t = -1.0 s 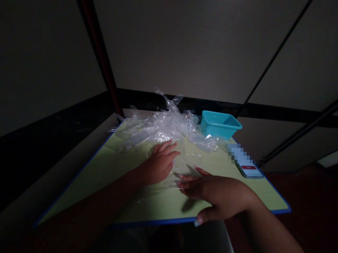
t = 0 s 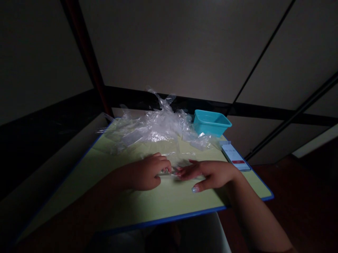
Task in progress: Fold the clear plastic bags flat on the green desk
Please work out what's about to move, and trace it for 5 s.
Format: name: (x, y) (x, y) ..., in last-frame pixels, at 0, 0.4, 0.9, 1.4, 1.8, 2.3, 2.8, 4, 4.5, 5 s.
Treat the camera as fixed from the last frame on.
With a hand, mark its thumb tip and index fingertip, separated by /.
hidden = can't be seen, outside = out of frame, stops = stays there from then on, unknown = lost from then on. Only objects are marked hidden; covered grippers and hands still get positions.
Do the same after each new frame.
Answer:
clear plastic bag: (163, 171) (164, 171) (166, 179) (170, 175) (170, 175) (169, 176) (170, 172) stops
left hand: (155, 178)/(170, 177) (170, 175)/(171, 179) (168, 163)/(165, 167) (177, 188)/(172, 189) (173, 186)/(171, 184) (176, 196)/(172, 185) (178, 193)/(173, 183) (174, 184)/(172, 183) (162, 178)/(166, 180) (170, 175)/(168, 176)
right hand: (195, 195)/(177, 183) (193, 190)/(177, 183) (195, 176)/(193, 171) (192, 171)/(197, 171) (190, 182)/(190, 180) (191, 192)/(194, 189) (190, 177)/(194, 180) (189, 180)/(186, 182) (192, 176)/(191, 177) (192, 170)/(190, 172)

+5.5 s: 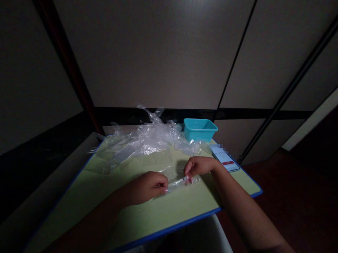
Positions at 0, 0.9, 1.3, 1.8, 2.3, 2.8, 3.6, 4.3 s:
left hand: (168, 191)/(164, 194) (163, 178)/(158, 183) (161, 175)/(157, 182) (161, 175)/(157, 180) stops
right hand: (187, 181)/(187, 184) (187, 166)/(187, 168) (184, 164)/(185, 167) (187, 162)/(186, 164) (189, 167)/(189, 166) (188, 165)/(190, 165) stops

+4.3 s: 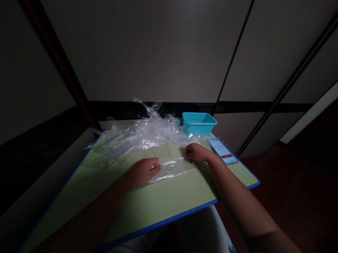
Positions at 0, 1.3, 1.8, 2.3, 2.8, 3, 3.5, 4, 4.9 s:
left hand: (161, 167)/(156, 172) (159, 166)/(157, 172) (159, 165)/(156, 171) (159, 162)/(158, 163) (182, 195)/(181, 171) (181, 194)/(179, 170) (177, 186)/(180, 170) (175, 189)/(184, 175) (174, 191)/(183, 176)
right hand: (186, 157)/(187, 160) (177, 153)/(180, 161) (174, 154)/(178, 161) (173, 154)/(178, 162) (174, 151)/(178, 161) (174, 151)/(179, 162) (174, 153)/(178, 162) (174, 158)/(181, 168) (180, 154)/(179, 150)

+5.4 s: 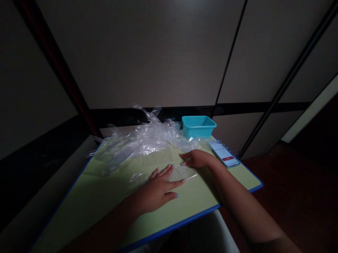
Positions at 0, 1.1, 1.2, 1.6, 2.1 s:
clear plastic bag: (164, 179) (160, 176) (160, 175) stops
left hand: (176, 195)/(184, 182) (173, 184)/(177, 175) (171, 177)/(174, 173) (174, 180)/(170, 163) (180, 186)/(174, 168)
right hand: (183, 165)/(180, 155) (169, 174)/(165, 158) (168, 175)/(165, 158) (166, 177)/(165, 159) (167, 174)/(164, 160)

